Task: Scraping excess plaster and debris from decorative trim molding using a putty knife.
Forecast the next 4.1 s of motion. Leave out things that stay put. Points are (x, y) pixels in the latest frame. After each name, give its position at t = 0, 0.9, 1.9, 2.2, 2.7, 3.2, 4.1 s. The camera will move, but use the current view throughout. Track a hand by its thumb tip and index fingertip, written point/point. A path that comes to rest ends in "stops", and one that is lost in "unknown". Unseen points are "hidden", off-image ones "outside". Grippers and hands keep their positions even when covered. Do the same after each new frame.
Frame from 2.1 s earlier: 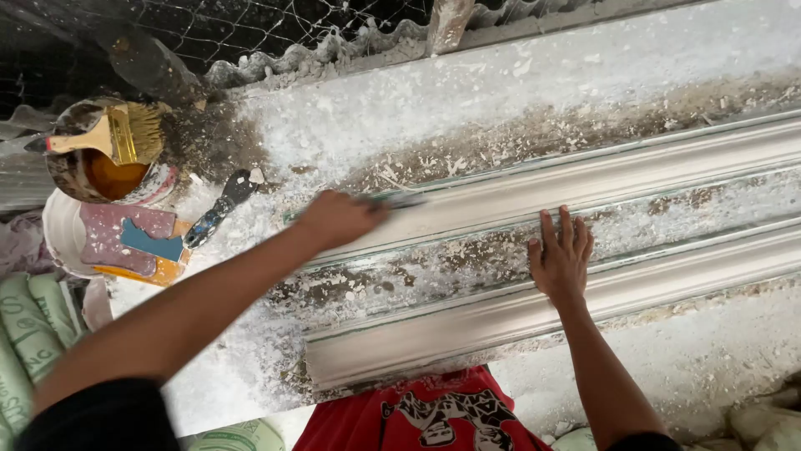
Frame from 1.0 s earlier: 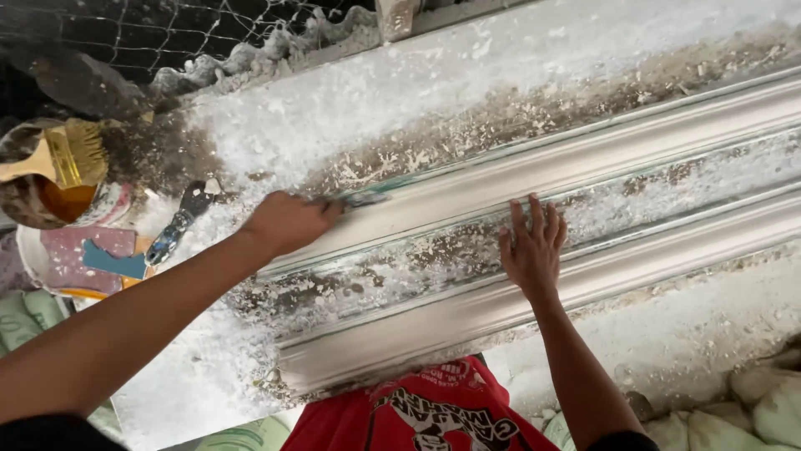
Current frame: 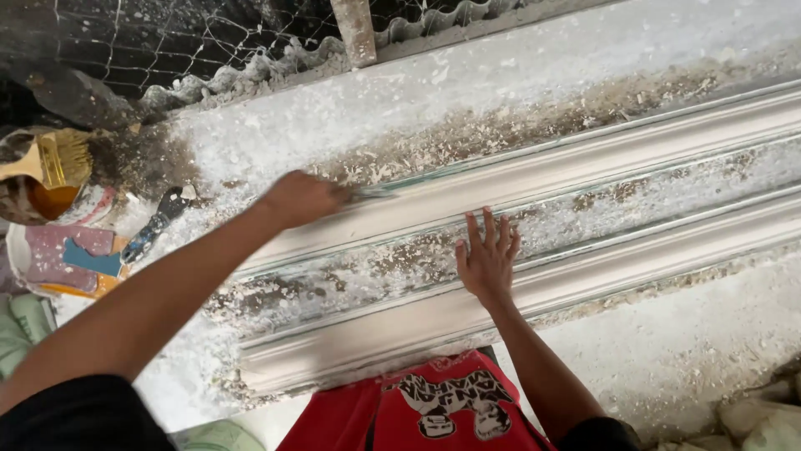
putty knife with purple handle: (354, 194) (505, 169) (441, 179) (393, 181) (520, 169) (606, 153) (547, 158)
left hand: (337, 204)/(347, 194) (497, 179)/(495, 161) (437, 190)/(429, 184) (388, 191)/(375, 187) (505, 181)/(514, 169) (591, 157)/(590, 151) (546, 163)/(528, 163)
right hand: (460, 242)/(471, 213) (618, 208)/(641, 181) stops

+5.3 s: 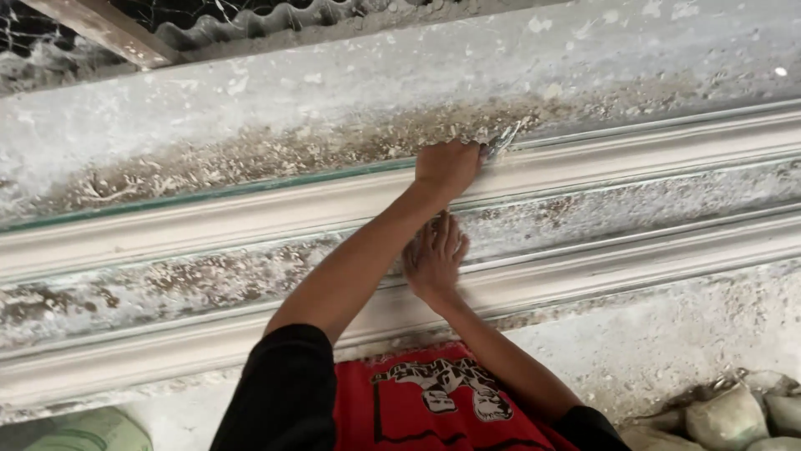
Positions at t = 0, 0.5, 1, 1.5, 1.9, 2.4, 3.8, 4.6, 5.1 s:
putty knife with purple handle: (488, 150) (389, 192) (375, 191) (448, 178) (604, 156) (467, 154) (534, 174) (699, 145) (661, 140)
left hand: (475, 154)/(461, 157) (368, 202)/(382, 183) (357, 205)/(371, 184) (432, 179)/(439, 167) (570, 165)/(558, 169) (461, 164)/(445, 165) (516, 189)/(525, 172) (668, 154)/(657, 158) (656, 151)/(634, 150)
right hand: (410, 241)/(436, 208) (592, 214)/(604, 199) (583, 215)/(606, 189) (581, 218)/(605, 192) (583, 217)/(602, 188) (583, 214)/(605, 188) (709, 194)/(732, 167) (715, 199)/(739, 171) (722, 197)/(749, 171)

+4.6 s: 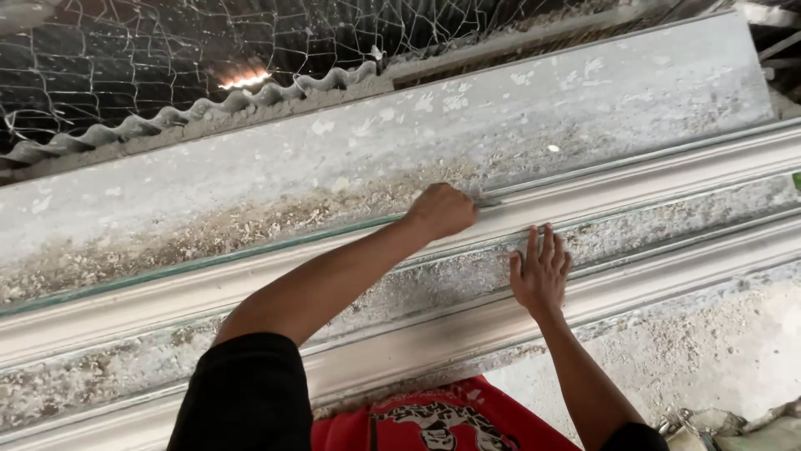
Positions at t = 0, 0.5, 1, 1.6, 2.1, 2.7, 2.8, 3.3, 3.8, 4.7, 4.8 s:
putty knife with purple handle: (479, 205) (447, 201) (323, 218) (401, 212) (525, 172) (486, 205) (547, 186) (517, 198) (592, 168) (628, 446) (631, 450)
left hand: (453, 215)/(446, 219) (440, 213)/(426, 211) (313, 227)/(309, 213) (390, 227)/(390, 217) (518, 175)/(506, 181) (471, 223)/(479, 206) (548, 202)/(533, 194) (499, 208)/(514, 191) (574, 186)/(577, 169) outside outside
right hand: (515, 255)/(536, 227) (522, 252)/(545, 226) (521, 248)/(543, 221) (519, 252)/(539, 225) (531, 246)/(550, 219) (673, 198)/(685, 172) (671, 198)/(681, 171) (671, 199)/(681, 174) (651, 190)/(657, 162) (634, 340)/(623, 329) (645, 349)/(632, 339)

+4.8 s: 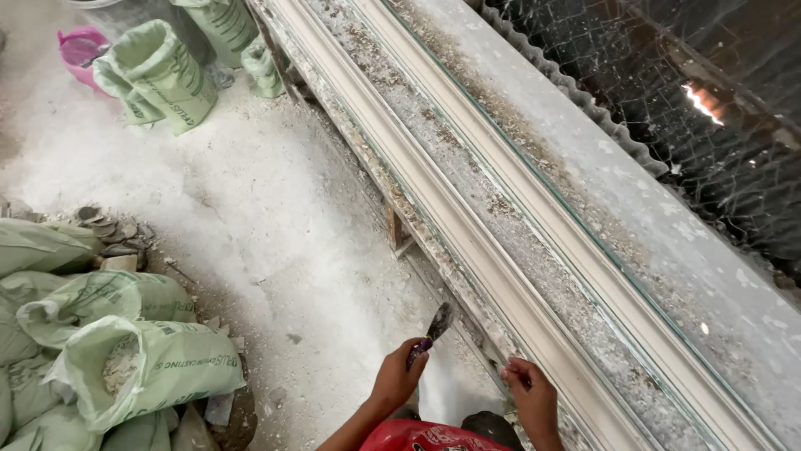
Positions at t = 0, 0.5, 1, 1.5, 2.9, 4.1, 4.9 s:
putty knife with purple handle: (431, 336) (463, 333) (525, 281) (552, 231) (649, 365) (658, 347) (664, 395)
left hand: (426, 354)/(424, 340) (454, 348)/(455, 337) (508, 283)/(513, 272) (544, 226)/(545, 222) (638, 363)/(629, 357) (652, 337)/(656, 336) (652, 387)/(654, 383)
right hand: (507, 372)/(512, 361) (532, 410)/(530, 408) (621, 435)/(657, 441) (629, 434)/(671, 445) (630, 450)/outside (635, 447)/outside outside

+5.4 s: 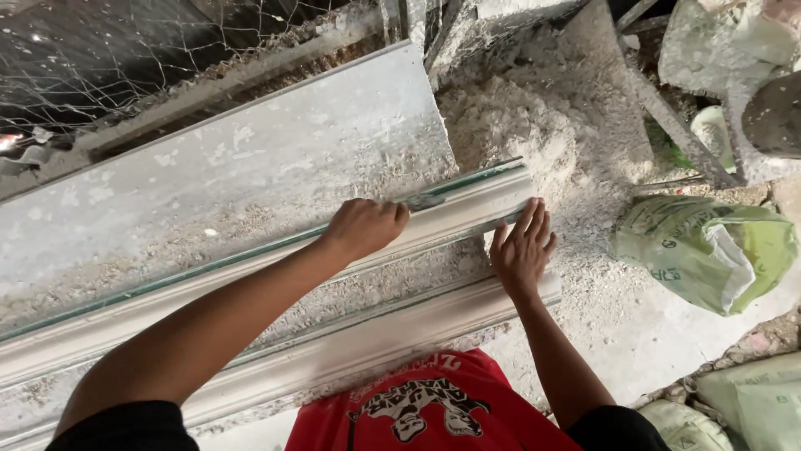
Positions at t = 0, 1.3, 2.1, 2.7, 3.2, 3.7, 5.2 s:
putty knife with purple handle: (411, 205) (504, 164) outside outside outside outside outside
left hand: (399, 208)/(399, 203) (493, 182)/(493, 182) outside outside outside outside outside
right hand: (503, 220)/(536, 198) (479, 231)/(505, 201) (451, 214)/(458, 182) outside outside outside outside

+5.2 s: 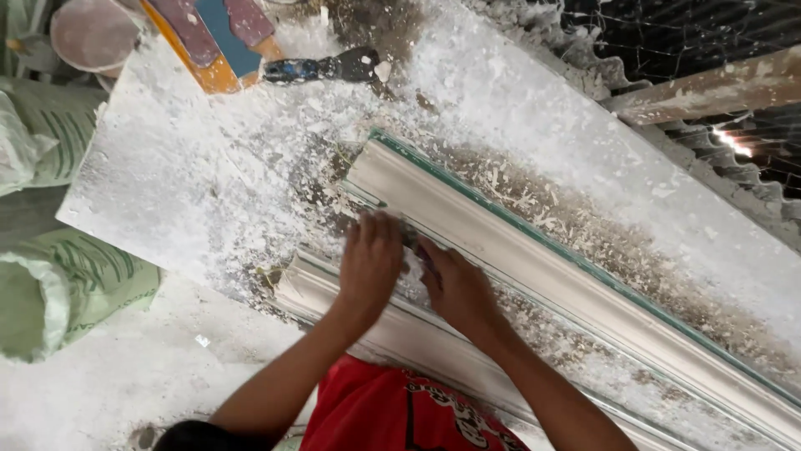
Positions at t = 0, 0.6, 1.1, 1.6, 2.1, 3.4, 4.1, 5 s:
putty knife with purple handle: (408, 236) (376, 234) (457, 286) (341, 221) (334, 197) (346, 189) (411, 213) (516, 284)
left hand: (399, 261)/(386, 218) (351, 238)/(350, 213) (458, 318)/(463, 304) (325, 240)/(323, 226) (301, 195)/(323, 189) (321, 183)/(346, 184) (395, 213)/(408, 208) (500, 277)/(500, 273)
right hand: (423, 271)/(420, 239) (386, 254)/(383, 222) (451, 335)/(466, 295) (499, 343)/(507, 325) (526, 319)/(552, 303) (509, 316)/(536, 303) stops

